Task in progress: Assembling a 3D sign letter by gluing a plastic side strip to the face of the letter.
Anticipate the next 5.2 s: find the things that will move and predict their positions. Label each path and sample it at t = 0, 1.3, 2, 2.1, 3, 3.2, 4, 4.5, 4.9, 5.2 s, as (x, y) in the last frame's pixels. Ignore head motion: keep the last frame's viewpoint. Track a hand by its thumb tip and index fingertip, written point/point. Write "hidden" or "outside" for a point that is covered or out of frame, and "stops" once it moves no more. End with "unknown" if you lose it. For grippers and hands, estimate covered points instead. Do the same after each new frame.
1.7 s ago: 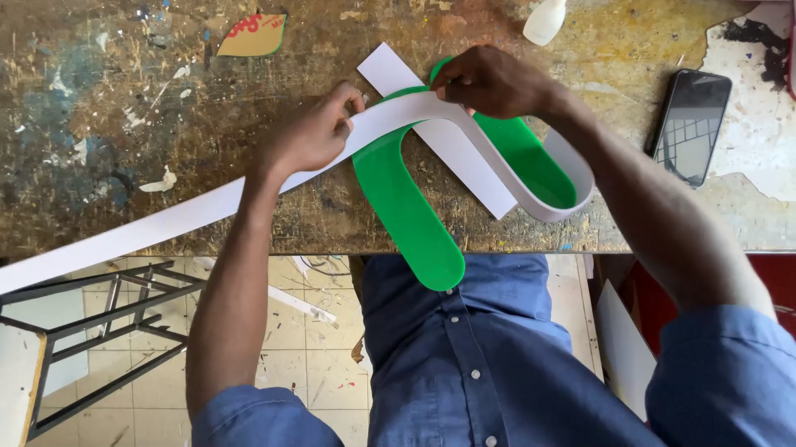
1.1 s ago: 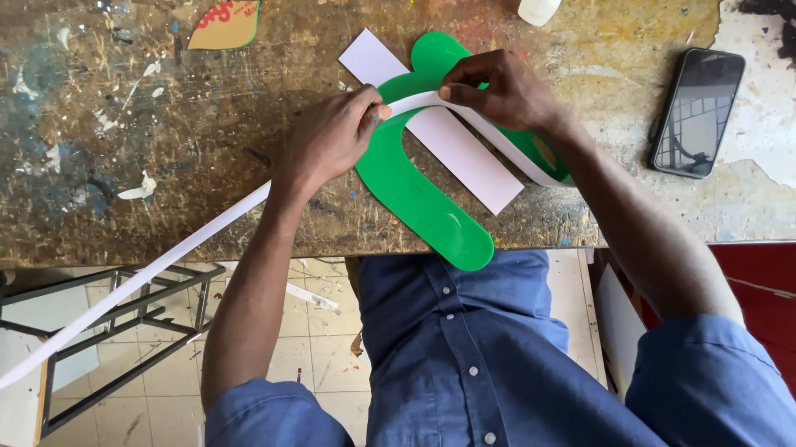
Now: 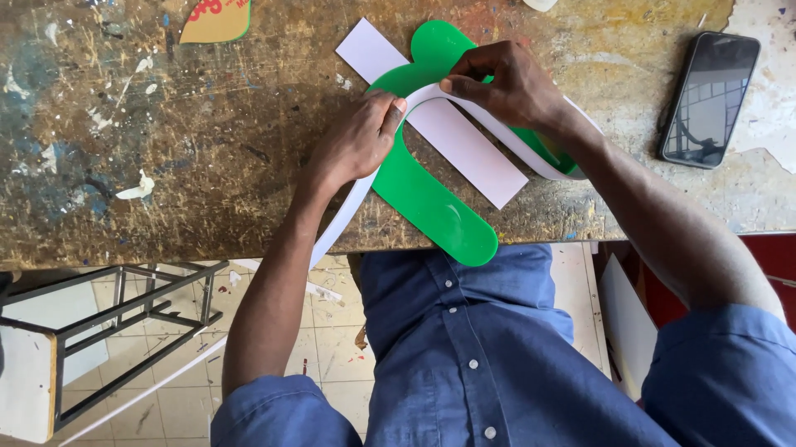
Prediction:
green plastic letter face: (413, 77) (408, 78) (435, 100) (435, 103) (439, 73) (434, 69) (427, 71) (429, 71) (432, 73) (435, 73)
long white plastic side strip: (405, 107) (406, 104) (427, 118) (425, 121) (407, 75) (404, 72) (403, 88) stops
left hand: (403, 101)/(392, 126) (400, 108)/(405, 116) (420, 107)/(405, 131) (418, 111)/(403, 129) (433, 82)/(422, 62) (431, 82)/(413, 72) (426, 89)/(408, 84) (427, 93)/(405, 88) stops
right hand: (441, 84)/(450, 92) (438, 93)/(432, 86) (470, 124)/(454, 118) (463, 132)/(448, 123) (453, 116)/(453, 110) (455, 119)/(452, 107) (453, 114)/(449, 109) (453, 112)/(446, 107) (454, 112)/(447, 109) (476, 94)/(469, 92)

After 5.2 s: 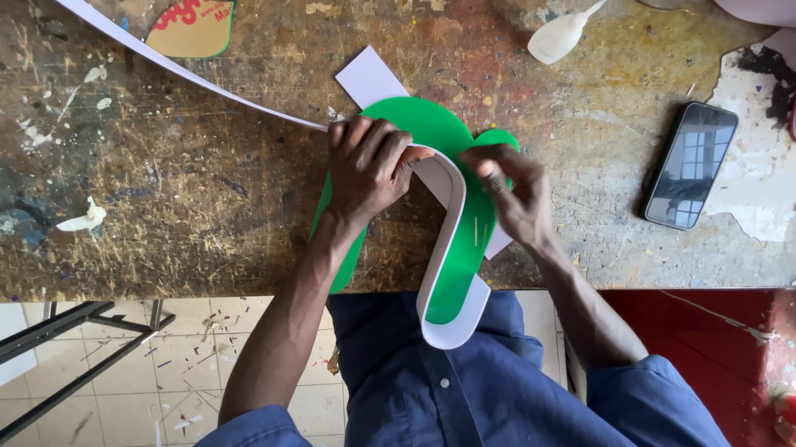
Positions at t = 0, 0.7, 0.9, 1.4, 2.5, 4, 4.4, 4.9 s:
green plastic letter face: (443, 129) (455, 122) (453, 118) (443, 117) (455, 122) (438, 127) (461, 154) (442, 130)
long white plastic side strip: (408, 145) (413, 140) (417, 140) (412, 141) (418, 141) (406, 141) (425, 141) (415, 137)
small white glue bottle: (557, 38) (537, 68) (525, 94) (507, 105) (518, 106) (575, 61) stops
left hand: (433, 150)/(407, 140) (433, 145)/(407, 142) (432, 144)/(407, 145) (431, 150)/(405, 146) (431, 151)/(407, 144) (434, 141)/(408, 141) (455, 154)/(421, 135) (426, 139)/(420, 131)
right hand: (484, 155)/(474, 146) (536, 83)/(545, 56) (523, 95)/(525, 81) (501, 106)/(505, 88) (511, 110)/(507, 93) (458, 249)/(467, 181) (407, 268)/(452, 204) (449, 173)/(448, 164)

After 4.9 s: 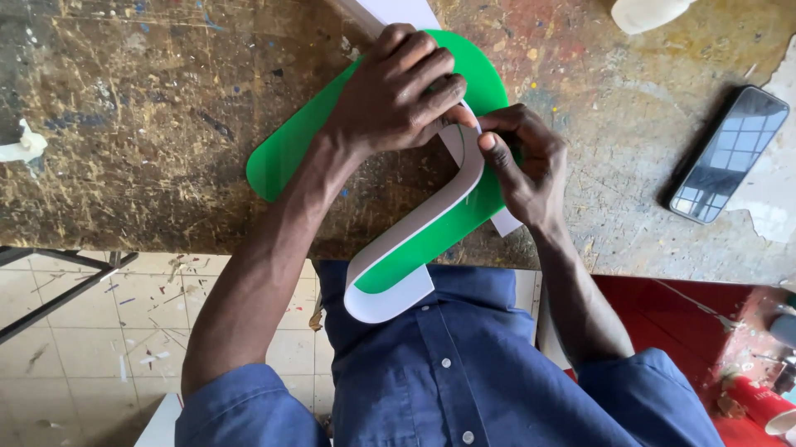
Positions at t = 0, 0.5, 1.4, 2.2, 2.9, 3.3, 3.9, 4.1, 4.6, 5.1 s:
long white plastic side strip: (448, 89) (448, 89) (449, 91) (409, 86) (413, 100) (418, 102) (424, 105) stops
left hand: (462, 94)/(454, 82) (471, 92)/(444, 88) (470, 95)/(447, 87) (406, 81)/(384, 68) (384, 107)/(387, 107) (402, 110)/(420, 80) (405, 104)/(407, 100) (409, 102)/(409, 88) (418, 94)/(410, 113) (420, 92)/(410, 108)

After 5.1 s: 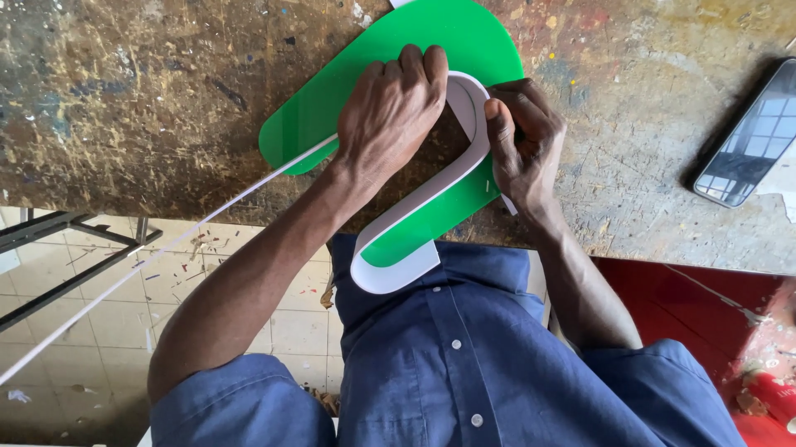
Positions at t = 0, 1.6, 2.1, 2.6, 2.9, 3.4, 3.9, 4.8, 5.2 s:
small white glue bottle: outside outside outside (561, 18) (565, 20) (546, 26) (568, 30) outside outside
left hand: (431, 62)/(421, 80) (430, 68)/(426, 68) (438, 74)/(427, 74) (431, 77)/(424, 100) (429, 70)/(423, 100) (430, 70)/(422, 100) (430, 71)/(419, 98) (433, 70)/(425, 77) (425, 70)/(421, 67)
right hand: (493, 103)/(477, 104) (667, 22)/outside outside (554, 21)/(555, 15) (559, 25)/(557, 21) (535, 33)/(536, 25) (554, 39)/(558, 24) outside outside

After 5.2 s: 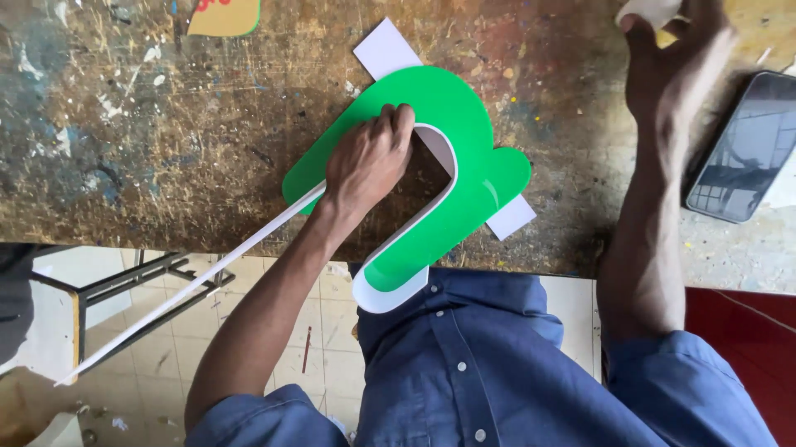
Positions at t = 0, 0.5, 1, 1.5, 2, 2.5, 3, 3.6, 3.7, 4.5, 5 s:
green plastic letter face: (458, 114) (462, 119) (486, 128) (488, 144) (486, 168) (489, 173) (484, 94) (516, 118) stops
long white plastic side strip: (410, 127) (414, 127) (406, 123) (389, 124) (384, 127) (385, 118) (383, 118) (418, 126) stops
short white plastic offcut: (438, 142) (438, 142) (462, 135) (470, 151) stops
left hand: (405, 125)/(400, 124) (402, 133)/(404, 119) (423, 112)/(437, 109) (427, 109)/(447, 103) (412, 120)/(452, 90) (409, 107)/(434, 97) (424, 116)/(432, 105) (476, 135)/(488, 124) (466, 135)/(484, 122) (447, 138)/(467, 134) (437, 143)/(462, 127)
right hand: (625, 19)/outside (485, 171)/(482, 156) (490, 193)/(488, 185) (449, 127)/(461, 115) (451, 121)/(452, 107) (454, 115)/(453, 115) (462, 119)/(461, 115) (492, 147)/(495, 157) (494, 144)/(495, 154) (496, 144)/(491, 137) (493, 143)/(490, 147)

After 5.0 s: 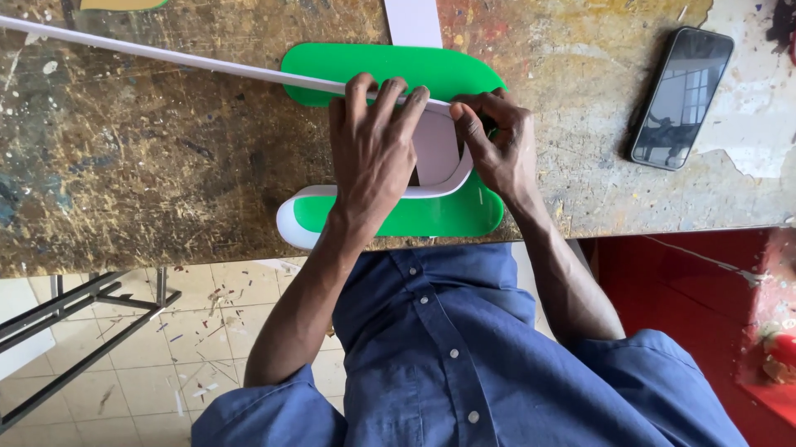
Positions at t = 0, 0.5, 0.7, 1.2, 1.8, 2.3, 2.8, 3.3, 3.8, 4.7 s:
green plastic letter face: (470, 77) (471, 79) (470, 80) (467, 79) (490, 126) (493, 101) (493, 90) (493, 91) (495, 93) (502, 96)
long white plastic side strip: (376, 94) (373, 94) (371, 97) (364, 100) (364, 96) (364, 88) (376, 74) stops
small white glue bottle: hidden hidden hidden hidden hidden outside outside (505, 1) (512, 1) (519, 5)
left hand: (395, 112)/(420, 92) (405, 108)/(418, 105) (405, 106)/(416, 109) (402, 107)/(418, 105) (398, 112)/(420, 104) (406, 99)/(425, 96) (416, 92)/(427, 88) (417, 97)/(427, 91) (423, 99)/(426, 91) (424, 97)/(429, 90)
right hand: (454, 107)/(449, 113) (453, 107)/(450, 120) (452, 107)/(449, 121) (452, 108)/(448, 117) (568, 1)/outside (526, 1)/outside (488, 39)/(493, 28) (490, 38)/(491, 33) (492, 39)/(496, 33) (496, 48)/(499, 32)

